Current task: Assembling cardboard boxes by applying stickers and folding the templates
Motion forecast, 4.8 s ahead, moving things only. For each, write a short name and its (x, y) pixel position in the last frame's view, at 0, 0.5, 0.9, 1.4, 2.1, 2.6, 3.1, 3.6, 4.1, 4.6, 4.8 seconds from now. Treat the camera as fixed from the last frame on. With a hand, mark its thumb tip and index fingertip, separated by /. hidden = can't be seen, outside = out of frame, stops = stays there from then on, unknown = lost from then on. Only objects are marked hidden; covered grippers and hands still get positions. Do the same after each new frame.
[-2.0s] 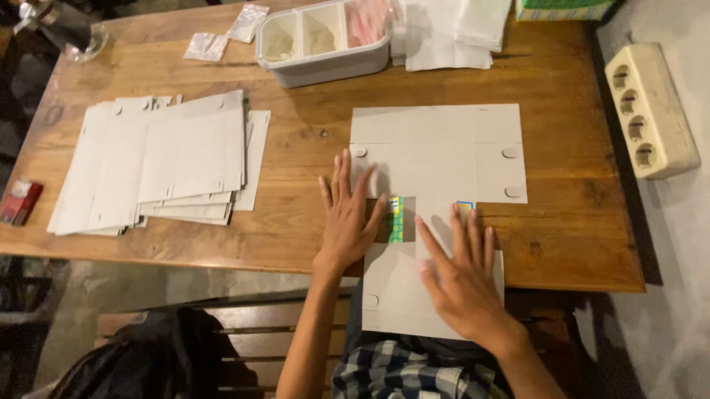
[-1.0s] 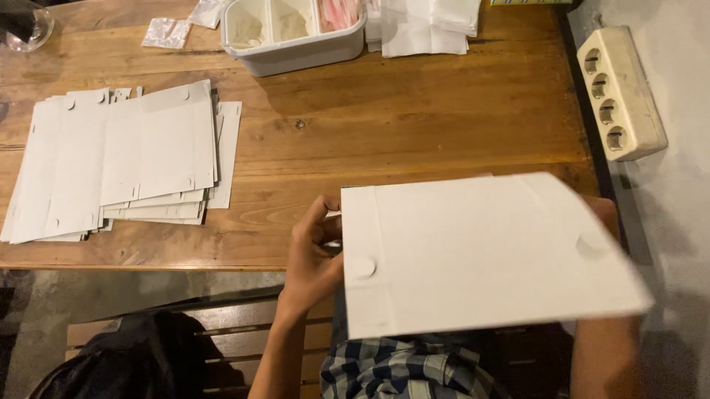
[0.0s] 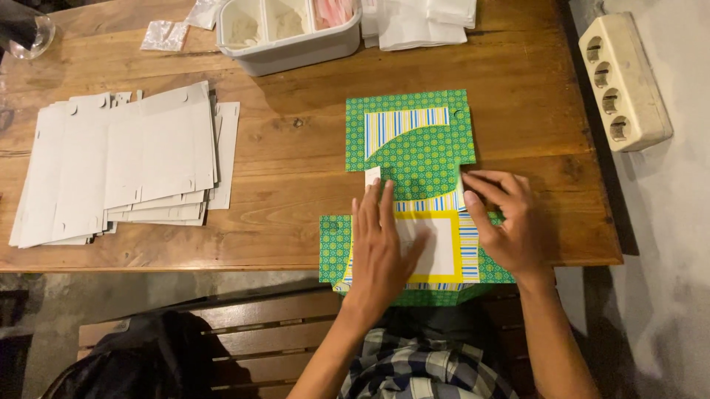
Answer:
left hand: (423, 232)/(390, 181) (457, 251)/(440, 198) (453, 246)/(437, 196) (452, 246)/(438, 198) (452, 247)/(437, 198) (452, 246)/(436, 197) (455, 247)/(438, 197) (452, 247)/(437, 197) (453, 248)/(436, 197) (411, 242)/(396, 192) (372, 238)/(367, 183)
right hand: (462, 194)/(461, 180) (449, 207)/(443, 183) (448, 249)/(447, 206) (446, 216)/(442, 179) (450, 227)/(444, 191) (448, 239)/(448, 201) (444, 200)/(443, 165) (440, 221)/(445, 181) (444, 240)/(446, 200) (410, 232)/(410, 190) (393, 242)/(386, 199)

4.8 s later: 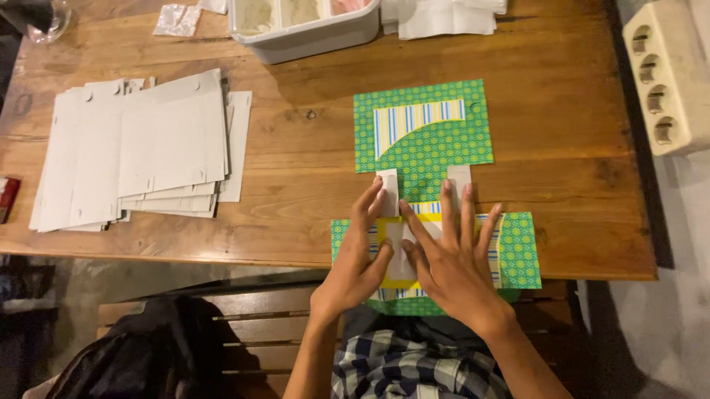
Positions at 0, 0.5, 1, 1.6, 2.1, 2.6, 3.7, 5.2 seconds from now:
green patterned cardboard box template with white inside: (426, 198) (425, 199) (425, 199) (425, 200) (427, 200) (425, 200) (426, 201) (462, 187)
left hand: (384, 243)/(381, 185) (408, 250)/(384, 202) (402, 225)/(385, 181) (408, 216)/(383, 171) (403, 248)/(385, 205) (401, 239)/(385, 196) (401, 241)/(384, 199) (364, 222)/(370, 217)
right hand: (407, 246)/(401, 201) (407, 247)/(394, 207) (403, 248)/(396, 207) (407, 248)/(396, 210) (404, 248)/(394, 207) (404, 248)/(395, 207) (406, 246)/(398, 207) (556, 212)/(539, 185)

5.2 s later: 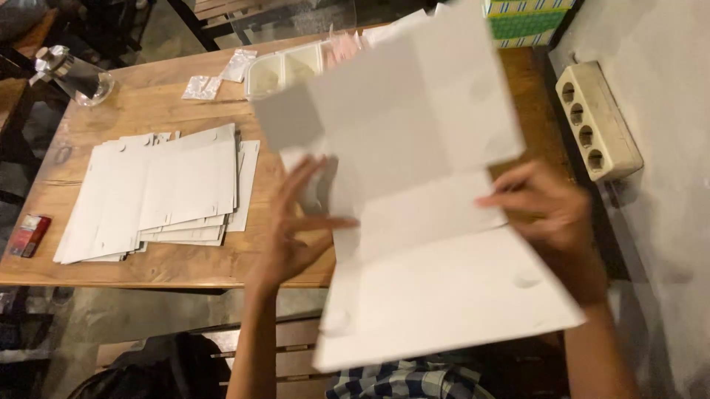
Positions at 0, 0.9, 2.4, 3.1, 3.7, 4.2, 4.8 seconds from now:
green patterned cardboard box template with white inside: (422, 199) (401, 236) (379, 199) (384, 217) stops
left hand: (348, 231)/(352, 224) (377, 256)/(395, 216) (396, 193)/(408, 135) (399, 193)/(401, 138) (395, 197)/(387, 171) (396, 196)/(392, 168) (396, 192)/(394, 169)
right hand: (495, 216)/(482, 197) (438, 244)/(421, 236) (398, 162)/(396, 163) (410, 165)/(421, 142) (405, 167)/(421, 151) (408, 183)/(419, 153) (406, 217)/(412, 152)

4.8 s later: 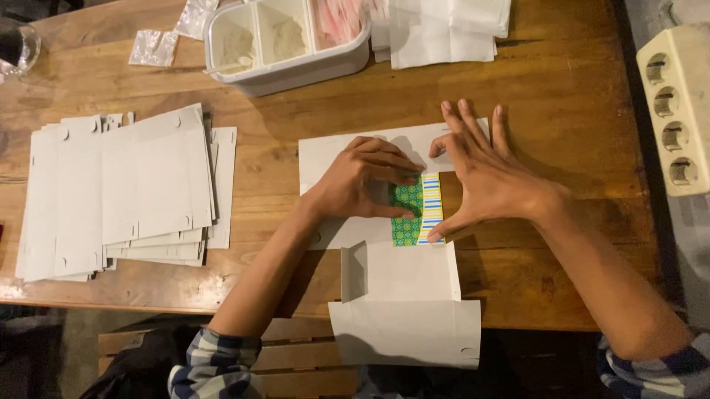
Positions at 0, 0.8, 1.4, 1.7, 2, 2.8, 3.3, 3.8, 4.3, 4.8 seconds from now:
right hand: (426, 245)/(436, 159) (440, 187)/(447, 144) (434, 245)/(447, 170) (436, 232)/(443, 164) (434, 188)/(455, 152) (433, 210)/(448, 157) (435, 243)/(437, 161) (433, 209)/(441, 152) (433, 189)/(442, 149) (436, 223)/(434, 147)

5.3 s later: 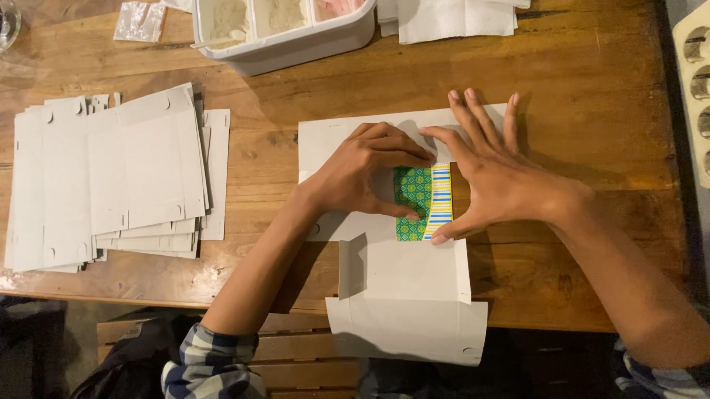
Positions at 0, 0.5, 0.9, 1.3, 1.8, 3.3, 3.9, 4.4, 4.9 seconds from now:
green patterned cardboard box template with white inside: (401, 239) (401, 239) (400, 239) (401, 240) (404, 238) (408, 229) (416, 230) stops
left hand: (417, 220)/(431, 165) (417, 219)/(428, 169) (415, 218)/(428, 168) (415, 219)/(429, 167) (385, 169)/(388, 159) (317, 156)/(307, 155) (371, 185)/(389, 162) (355, 159)/(358, 142) (358, 189)/(357, 132)
right hand: (436, 249)/(423, 134) (447, 203)/(444, 100) (442, 170)/(452, 95) (442, 205)/(445, 96) (425, 230)/(407, 133) (431, 209)/(410, 140) (427, 191)/(401, 137) (424, 191)/(399, 164) (423, 192)/(398, 164)

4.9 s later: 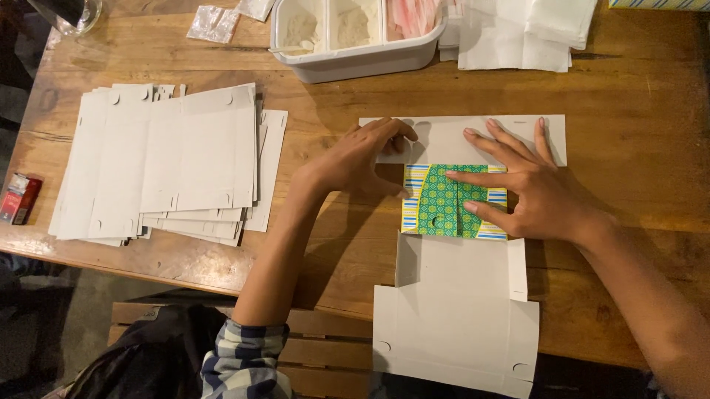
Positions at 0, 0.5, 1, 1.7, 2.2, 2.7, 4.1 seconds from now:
left hand: (405, 198)/(411, 144) (402, 236)/(425, 140) (408, 171)/(417, 147) (404, 224)/(424, 142) (408, 181)/(422, 142) (410, 199)/(421, 136) (410, 203)/(424, 110)

